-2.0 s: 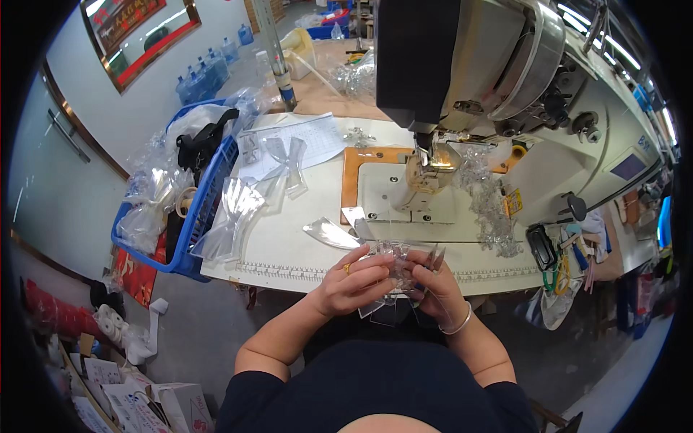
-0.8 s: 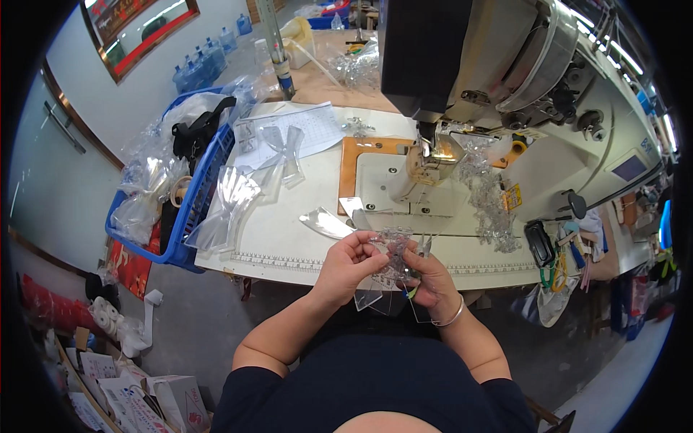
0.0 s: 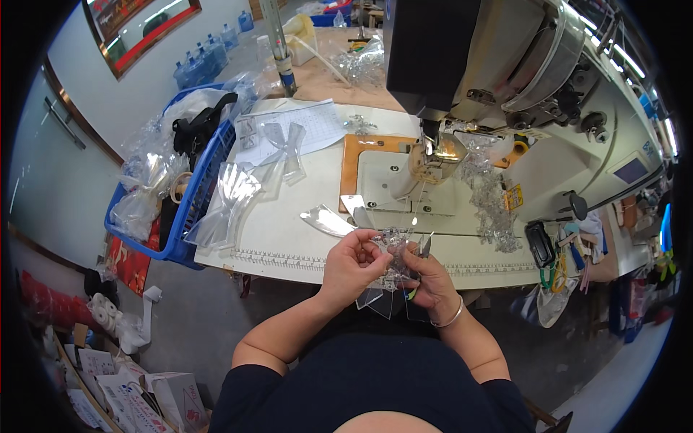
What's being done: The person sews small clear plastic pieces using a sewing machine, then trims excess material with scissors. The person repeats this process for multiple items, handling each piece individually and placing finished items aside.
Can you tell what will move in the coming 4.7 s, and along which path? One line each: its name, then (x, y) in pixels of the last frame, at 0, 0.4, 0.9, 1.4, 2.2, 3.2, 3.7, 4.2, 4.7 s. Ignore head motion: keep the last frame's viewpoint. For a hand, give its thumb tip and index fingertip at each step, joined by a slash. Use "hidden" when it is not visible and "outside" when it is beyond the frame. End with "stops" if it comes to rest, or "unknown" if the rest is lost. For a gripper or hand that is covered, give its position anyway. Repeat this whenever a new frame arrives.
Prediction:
clear plastic bow with rhinestone ornament: (394, 258) (395, 258) (395, 257) (393, 252) (397, 253) (395, 260) (401, 264) (373, 239) (366, 233)
blue and green thread snips: (420, 263) (420, 261) (420, 261) (424, 262) (435, 255) (447, 235) (423, 226) (410, 259) (411, 242)
left hand: (388, 257)/(379, 235) (388, 260)/(380, 235) (389, 260)/(381, 235) (389, 251)/(382, 232) (393, 245)/(395, 248) (401, 262)/(400, 263) (400, 269)/(396, 269) (361, 216)/(361, 212) (348, 217)/(347, 213)
right hand: (406, 250)/(396, 248) (407, 251)/(397, 247) (407, 250)/(395, 244) (404, 252)/(403, 236) (413, 245)/(426, 219) (427, 224)/(447, 204) (399, 241)/(402, 206) (386, 260)/(386, 257) (391, 237)/(391, 239)

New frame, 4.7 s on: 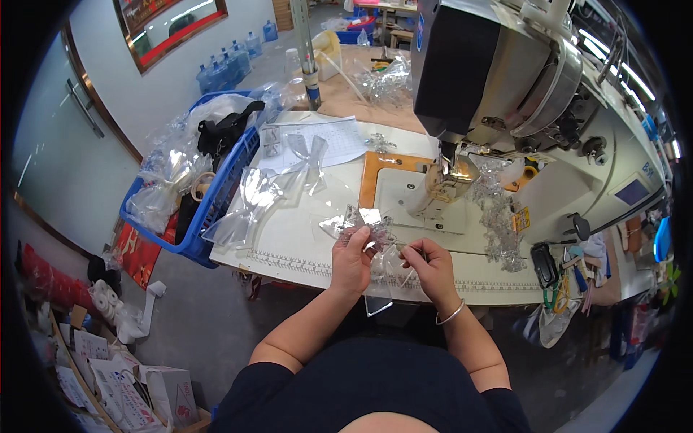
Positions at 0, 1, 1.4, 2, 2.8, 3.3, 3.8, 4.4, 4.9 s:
clear plastic bow with rhinestone ornament: (381, 245) (387, 238) (386, 230) (385, 240) (386, 242) (384, 245) (394, 244) stops
blue and green thread snips: (422, 255) (415, 262) (431, 263) (433, 249) (432, 244) (428, 249) (439, 238) (437, 239) (431, 248)
left hand: (365, 228)/(365, 224) (391, 244)/(390, 227) (372, 232)/(376, 215) (371, 238)/(367, 216) (375, 238)/(371, 221) (374, 242)/(371, 224) (393, 253)/(391, 227) (402, 263)/(405, 247) (395, 255)/(395, 238)
right hand: (404, 249)/(403, 251) (399, 252)/(398, 236) (415, 247)/(418, 231) (407, 247)/(407, 244) (412, 239)/(411, 236) (405, 253)/(404, 246) (412, 239)/(411, 231) (414, 246)/(412, 237) (406, 253)/(405, 245)

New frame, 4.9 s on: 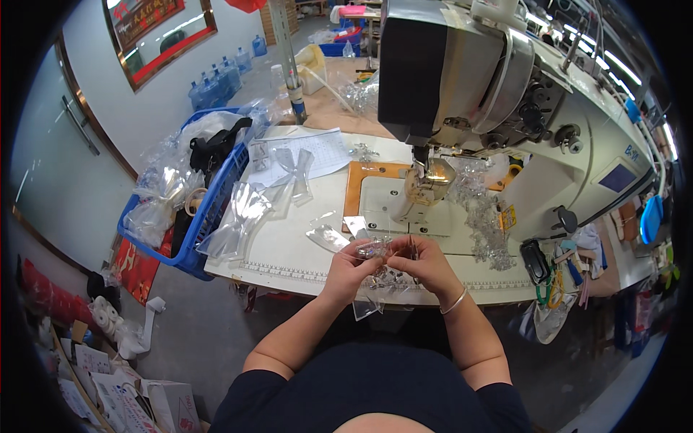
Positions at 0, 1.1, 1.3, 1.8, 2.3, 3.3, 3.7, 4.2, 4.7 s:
clear plastic bow with rhinestone ornament: (378, 254) (369, 241) (391, 260) (395, 264) (391, 249) (404, 265) (411, 257) (401, 270) (399, 276)
blue and green thread snips: (414, 251) (438, 237) (441, 239) (449, 245) stops
left hand: (380, 260)/(379, 244) (374, 257)/(373, 245) (379, 264)/(392, 264) (382, 261)/(391, 257) (381, 253)/(379, 256) (333, 235)/(361, 194) (356, 259)/(424, 239) (396, 282)/(402, 260) (385, 273)/(399, 269)
right hand: (389, 257)/(389, 250) (432, 243)/(441, 232) (433, 247)/(425, 252) (395, 279)/(403, 254) (404, 266)/(405, 246) (421, 269)/(428, 257) (431, 254)/(436, 244) (418, 267)/(424, 258) (419, 271)/(428, 254)

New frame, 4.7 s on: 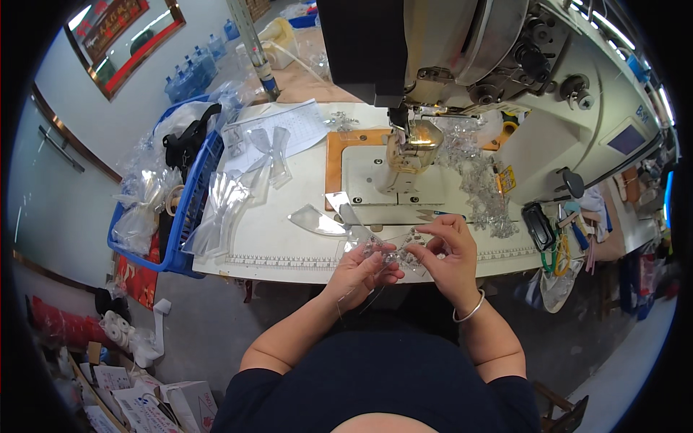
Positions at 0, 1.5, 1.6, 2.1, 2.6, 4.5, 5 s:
clear plastic bow with rhinestone ornament: (390, 255) (389, 253) (389, 252) (389, 252) (385, 251) (351, 204) (347, 206)
left hand: (375, 253)/(390, 246) (383, 258)/(381, 250) (382, 257)/(380, 248) (384, 260)/(383, 250) (382, 259)/(380, 247) (345, 199)/(345, 188) (342, 201)/(343, 190)
right hand: (411, 248)/(419, 229) (421, 239)/(418, 240) (419, 240)/(418, 241) (418, 250)/(419, 244) (404, 254)/(411, 235) (380, 210)/(380, 211) (390, 202)/(389, 208)

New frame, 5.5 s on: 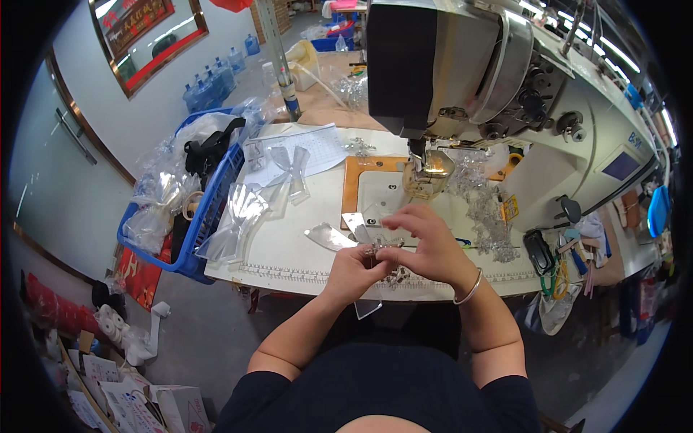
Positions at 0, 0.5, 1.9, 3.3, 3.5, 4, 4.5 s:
clear plastic bow with rhinestone ornament: (378, 253) (383, 253) (370, 230) (384, 285) (386, 292) (384, 291) (373, 254)
left hand: (391, 260)/(392, 253) (394, 262)/(396, 260) (373, 232)/(372, 221) (386, 294)/(388, 297) (385, 300)/(390, 310) (381, 301)/(386, 307) (378, 260)/(375, 246)
right hand: (386, 252)/(390, 221) (385, 257)/(391, 242) (383, 246)/(393, 243) (406, 282)/(401, 280) (409, 290)/(405, 291) (405, 290)/(398, 292) (381, 273)/(385, 269)

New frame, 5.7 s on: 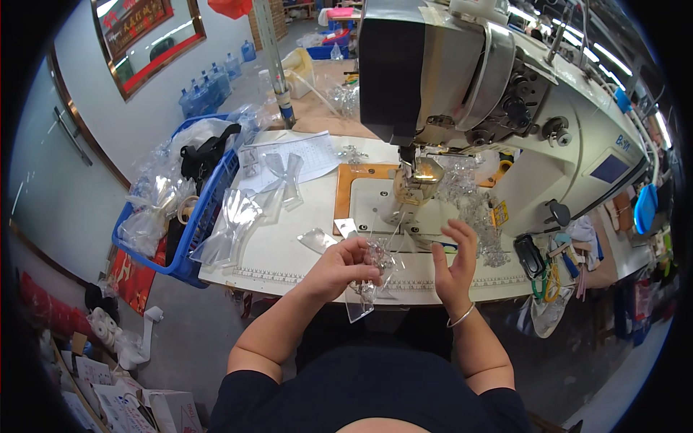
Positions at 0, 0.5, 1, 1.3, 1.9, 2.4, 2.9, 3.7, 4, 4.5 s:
clear plastic bow with rhinestone ornament: (378, 260) (383, 260) (386, 261) (389, 264) (397, 268) (416, 222) (406, 184) (404, 182) stops
left hand: (377, 274)/(382, 252) (372, 257)/(379, 254) (380, 269)/(382, 268) (384, 271)/(385, 269) (397, 284)/(414, 236) (423, 229)/(418, 207) (404, 176)/(404, 175) (401, 174)/(406, 166) (394, 172)/(396, 171) (398, 170)/(399, 161)
right hand: (435, 246)/(445, 231) (401, 285)/(411, 263) (394, 268)/(397, 266) (398, 265)/(404, 266) (413, 273)/(429, 265) (436, 222)/(454, 217) (424, 180)/(437, 178) (429, 171)/(440, 173) (428, 170)/(440, 170) (429, 168)/(438, 168)

